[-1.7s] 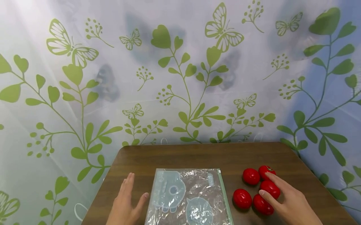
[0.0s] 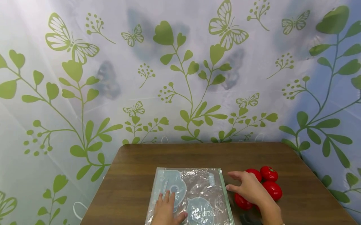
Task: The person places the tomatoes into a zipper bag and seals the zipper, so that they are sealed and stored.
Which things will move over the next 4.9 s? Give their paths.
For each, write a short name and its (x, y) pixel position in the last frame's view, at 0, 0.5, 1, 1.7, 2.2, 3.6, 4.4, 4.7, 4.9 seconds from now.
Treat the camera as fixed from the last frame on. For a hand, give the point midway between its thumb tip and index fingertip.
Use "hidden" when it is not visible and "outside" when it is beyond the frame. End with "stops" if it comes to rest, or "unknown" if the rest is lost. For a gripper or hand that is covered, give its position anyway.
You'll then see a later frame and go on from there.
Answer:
clear zipper bag with blue cartoon print: (190, 199) (189, 201) (188, 200) (186, 200) (184, 200) (177, 196) stops
left hand: (183, 204) (187, 209) (184, 208) (180, 209) (179, 209) (189, 199) (212, 208) stops
right hand: (230, 183) (230, 185) (227, 183) (224, 186) (218, 187) (214, 186) stops

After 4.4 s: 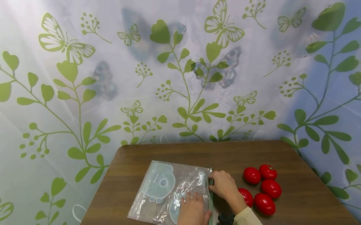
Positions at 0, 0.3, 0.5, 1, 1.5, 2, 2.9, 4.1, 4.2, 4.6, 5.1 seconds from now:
left hand: (209, 205) (210, 204) (209, 205) (210, 210) (208, 207) (205, 205) (205, 209) (201, 198) stops
right hand: (211, 185) (211, 185) (211, 184) (211, 185) (211, 185) (211, 184) (211, 184) (231, 183) (237, 184) (257, 191) (276, 200)

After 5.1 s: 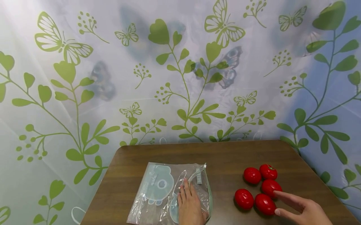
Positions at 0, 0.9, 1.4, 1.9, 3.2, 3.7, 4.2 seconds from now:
red tomato: (265, 204) (265, 204) (265, 204) (264, 203) (250, 192) (235, 188) (221, 188)
right hand: (278, 201) (280, 207) (273, 205) (272, 204) (259, 194) (243, 188) (227, 187)

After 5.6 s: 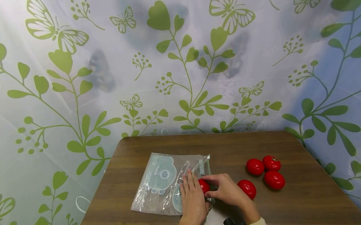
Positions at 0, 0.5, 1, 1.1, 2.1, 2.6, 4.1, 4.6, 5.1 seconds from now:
red tomato: (203, 187) (202, 187) (201, 186) (200, 186) (182, 190) stops
right hand: (204, 187) (204, 187) (202, 186) (201, 186) (196, 188) (212, 183) (262, 183) (267, 188) (261, 189)

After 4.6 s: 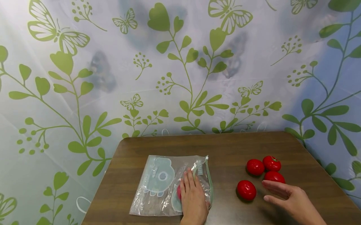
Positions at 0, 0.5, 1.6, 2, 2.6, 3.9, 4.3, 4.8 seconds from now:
red tomato: (246, 190) (246, 190) (246, 189) (246, 189) (246, 189) (236, 188) (226, 186) (214, 188)
right hand: (268, 191) (262, 192) (255, 191) (254, 191) (254, 190) (242, 187) (232, 185) (220, 187)

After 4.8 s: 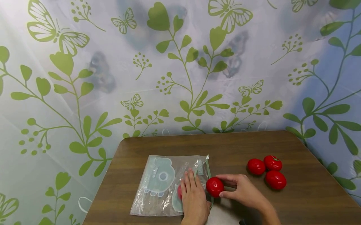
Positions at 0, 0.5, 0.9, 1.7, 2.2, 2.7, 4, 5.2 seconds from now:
red tomato: (215, 187) (207, 190) (205, 191) (203, 189) hidden hidden hidden hidden
right hand: (221, 186) (211, 189) (207, 190) (204, 190) (201, 189) (199, 192) (211, 190) (267, 196)

